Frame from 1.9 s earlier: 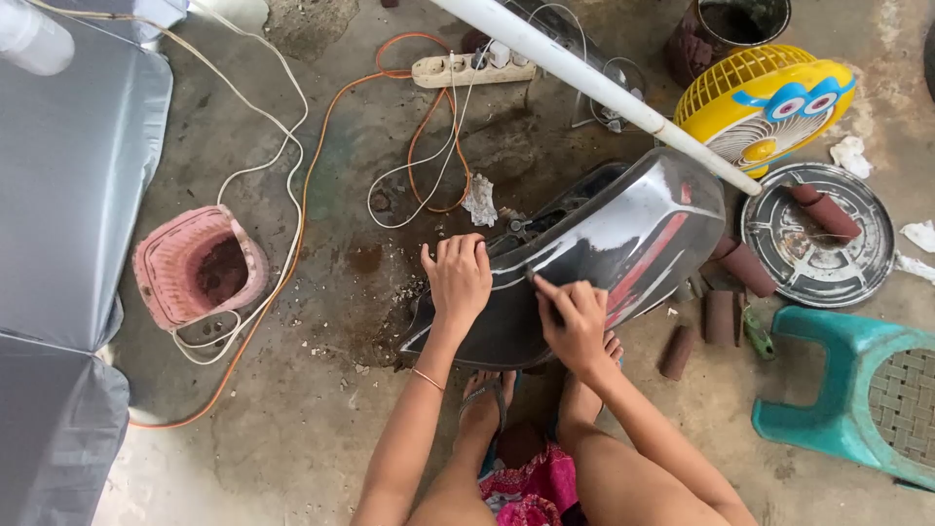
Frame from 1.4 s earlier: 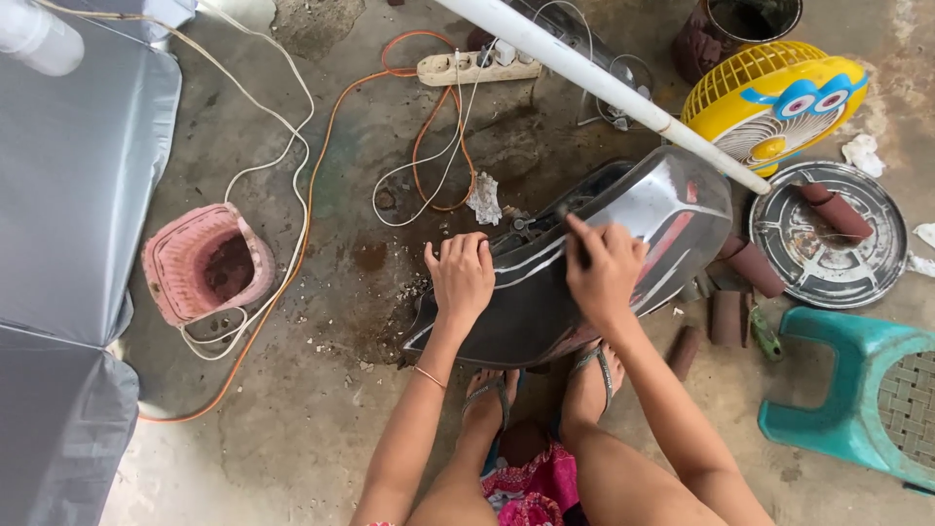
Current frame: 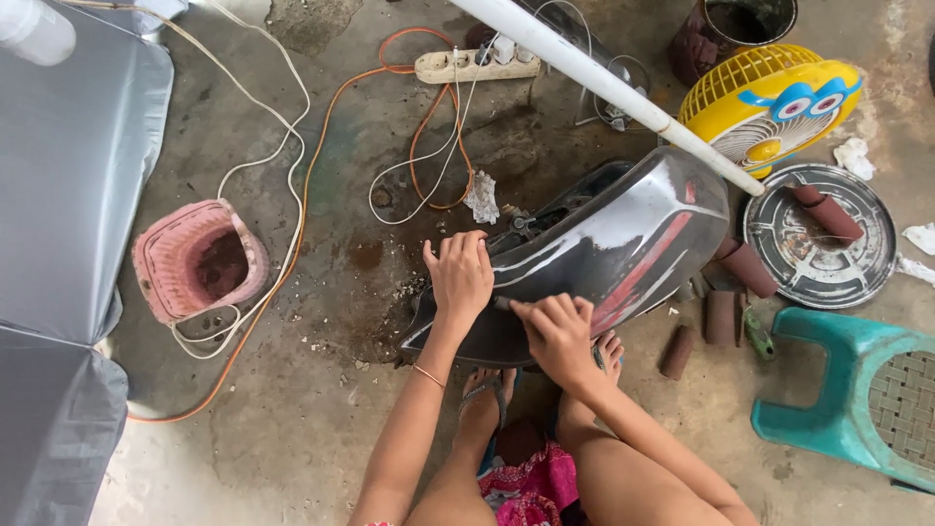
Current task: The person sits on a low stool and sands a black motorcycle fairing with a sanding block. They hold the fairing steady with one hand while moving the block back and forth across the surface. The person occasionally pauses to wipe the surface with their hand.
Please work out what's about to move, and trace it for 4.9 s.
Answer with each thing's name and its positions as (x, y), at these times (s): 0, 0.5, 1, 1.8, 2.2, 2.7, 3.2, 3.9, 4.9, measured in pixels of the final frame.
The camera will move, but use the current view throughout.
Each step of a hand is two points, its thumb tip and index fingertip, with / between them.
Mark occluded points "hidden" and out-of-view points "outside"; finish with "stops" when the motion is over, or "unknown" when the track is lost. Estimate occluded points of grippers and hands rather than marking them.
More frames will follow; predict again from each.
small dark sanding block: (510, 305) (579, 238) (548, 278) (543, 289) (571, 253) (564, 262) (512, 327) (519, 312) (522, 305)
right hand: (521, 310)/(513, 304) (580, 244)/(580, 233) (551, 279)/(547, 275) (547, 291)/(544, 291) (572, 257)/(572, 257) (573, 265)/(565, 263) (527, 328)/(513, 325) (534, 307)/(523, 307) (541, 300)/(528, 300)

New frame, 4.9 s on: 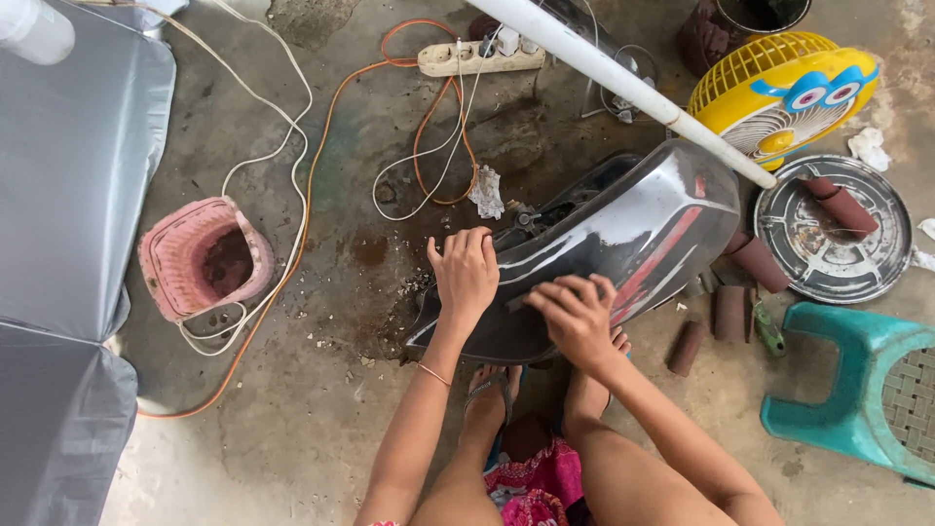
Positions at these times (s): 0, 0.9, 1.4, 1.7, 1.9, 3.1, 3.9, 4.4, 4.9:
small dark sanding block: (523, 302) (532, 289) (538, 274) (531, 281) (573, 230) (511, 310) (509, 315) (563, 226) (515, 305)
right hand: (542, 298)/(529, 298) (549, 287)/(538, 284) (549, 272)/(542, 270) (549, 277)/(539, 277) (587, 227)/(577, 227) (526, 307)/(515, 307) (526, 312)/(513, 310) (576, 224)/(567, 220) (535, 299)/(522, 297)

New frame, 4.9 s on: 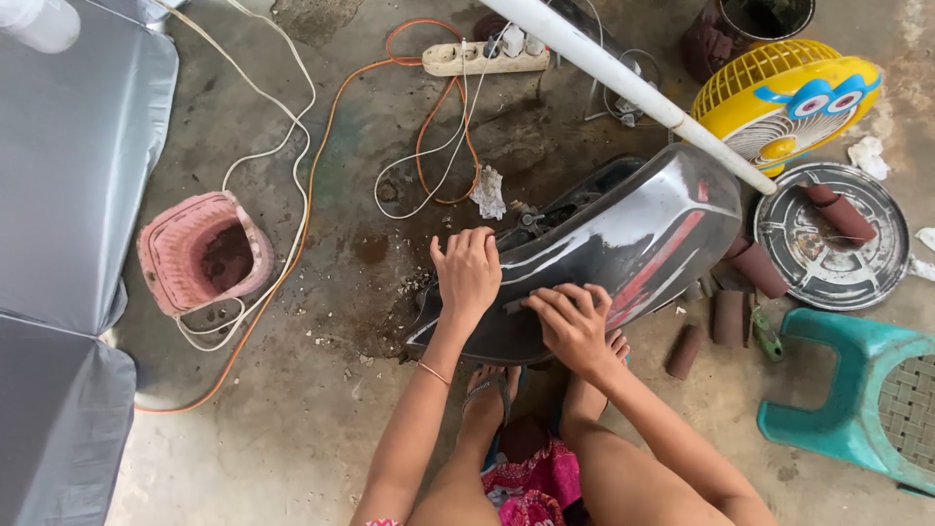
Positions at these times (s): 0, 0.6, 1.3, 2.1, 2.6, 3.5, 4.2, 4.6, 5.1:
small dark sanding block: (520, 305) (547, 256) (569, 222) (563, 241) (528, 304) (546, 278) (620, 223) (534, 312) (607, 240)
right hand: (540, 300)/(527, 297) (562, 255)/(554, 251) (587, 219)/(578, 215) (579, 246)/(571, 239) (538, 302)/(535, 300) (555, 280)/(551, 275) (637, 222)/(626, 219) (546, 301)/(539, 303) (625, 232)/(615, 235)

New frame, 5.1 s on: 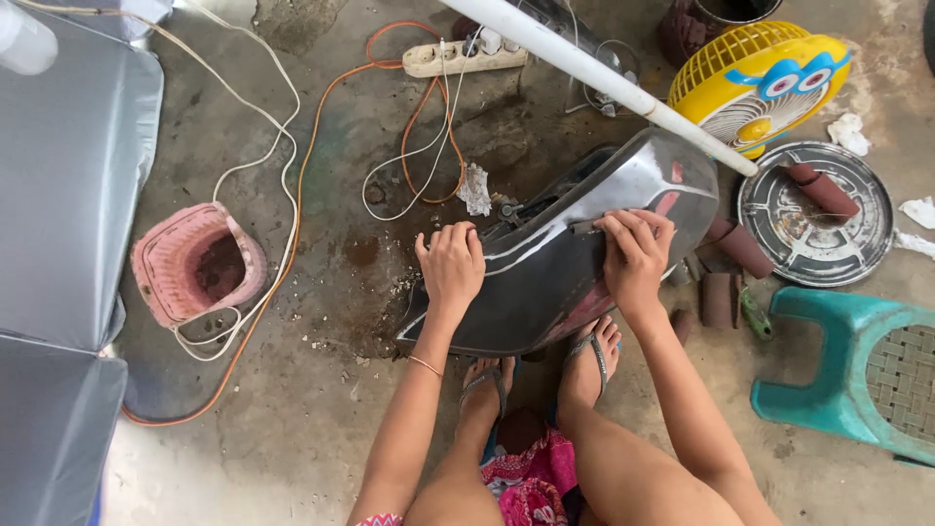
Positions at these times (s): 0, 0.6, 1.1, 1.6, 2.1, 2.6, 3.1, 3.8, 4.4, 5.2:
small dark sanding block: (587, 226) (594, 227) (593, 231) (595, 231) (577, 260) (557, 281) (547, 290) (592, 246) (618, 234) (617, 230)
right hand: (604, 218)/(595, 222) (610, 218)/(600, 223) (611, 221)/(600, 225) (610, 222)/(603, 226) (589, 252)/(579, 257) (572, 274)/(561, 272) (563, 286)/(552, 284) (611, 243)/(597, 239) (639, 232)/(626, 233) (636, 224)/(626, 225)

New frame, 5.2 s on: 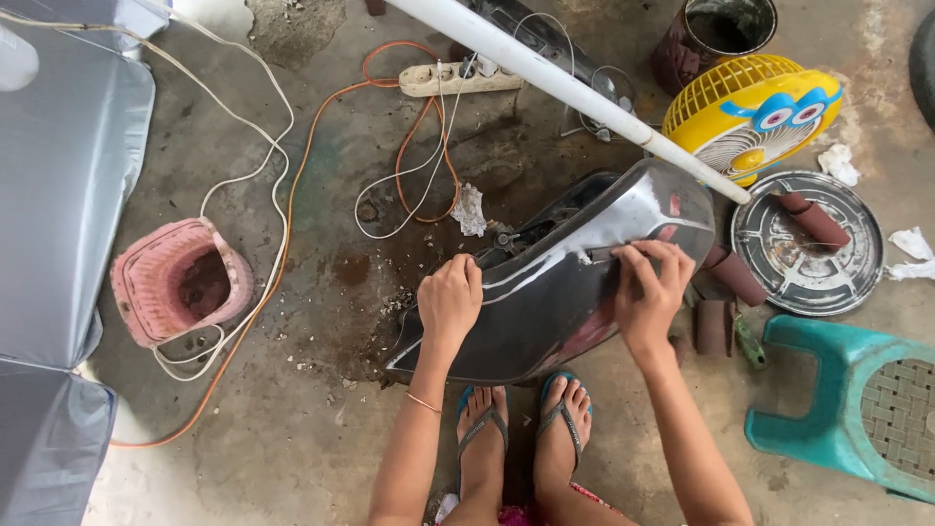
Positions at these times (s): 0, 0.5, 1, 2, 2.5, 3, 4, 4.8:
small dark sanding block: (605, 254) (562, 295) (522, 338) (589, 272) (529, 335) (572, 288) (530, 336) (538, 320)
left hand: (469, 260)/(470, 265) (483, 255)/(471, 260) stops
right hand: (624, 249)/(614, 250) (583, 297)/(568, 290) (542, 339)/(524, 332) (609, 269)/(595, 269) (551, 335)/(536, 327) (590, 283)/(576, 283) (551, 338)/(538, 329) (561, 324)/(549, 312)

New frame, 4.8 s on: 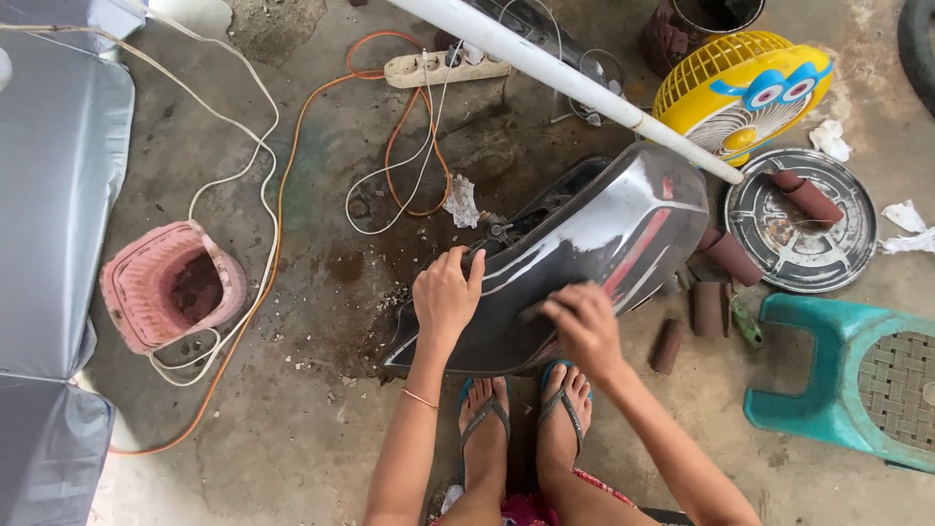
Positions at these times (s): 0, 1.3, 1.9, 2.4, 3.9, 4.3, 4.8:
small dark sanding block: (535, 311) (523, 323) (553, 285) (583, 256) (548, 290) (577, 265) (528, 328)
right hand: (558, 314)/(545, 303) (538, 317)/(528, 316) (571, 281)/(561, 280) (602, 252)/(590, 251) (566, 286)/(557, 283) (596, 262)/(585, 260) (548, 329)/(534, 320)

